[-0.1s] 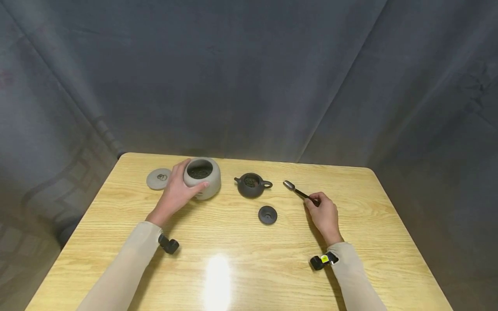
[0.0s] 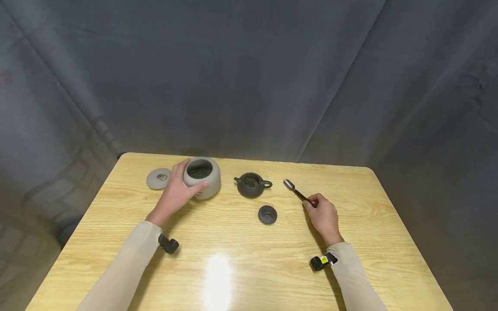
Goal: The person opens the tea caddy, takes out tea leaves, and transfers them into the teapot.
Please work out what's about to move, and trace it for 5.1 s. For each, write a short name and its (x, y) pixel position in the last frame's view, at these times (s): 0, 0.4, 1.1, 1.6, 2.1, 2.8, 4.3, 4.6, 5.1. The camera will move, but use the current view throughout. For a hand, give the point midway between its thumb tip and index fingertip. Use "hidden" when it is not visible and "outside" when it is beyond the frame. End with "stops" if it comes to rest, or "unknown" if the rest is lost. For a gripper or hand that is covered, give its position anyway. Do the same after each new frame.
small dark teapot lid: (268, 214) (268, 214) (268, 214) (268, 214) (268, 214) (267, 214) (250, 180) stops
left hand: (198, 170) (198, 170) (205, 171) (225, 177) (246, 189) (251, 183) stops
right hand: (311, 203) (308, 207) (293, 204) (278, 212) (269, 215) (269, 216) (254, 179) stops

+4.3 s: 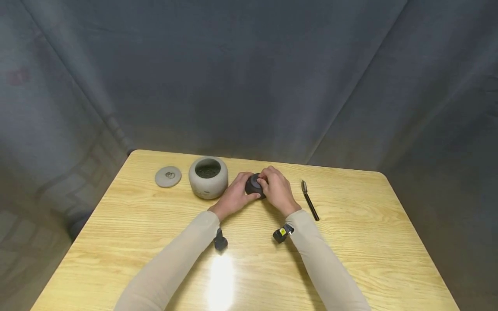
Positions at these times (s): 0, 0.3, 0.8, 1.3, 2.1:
left hand: (260, 184) (260, 185) (262, 183) (257, 201) (205, 214)
right hand: (261, 180) (261, 181) (261, 181) (266, 182) (248, 183)

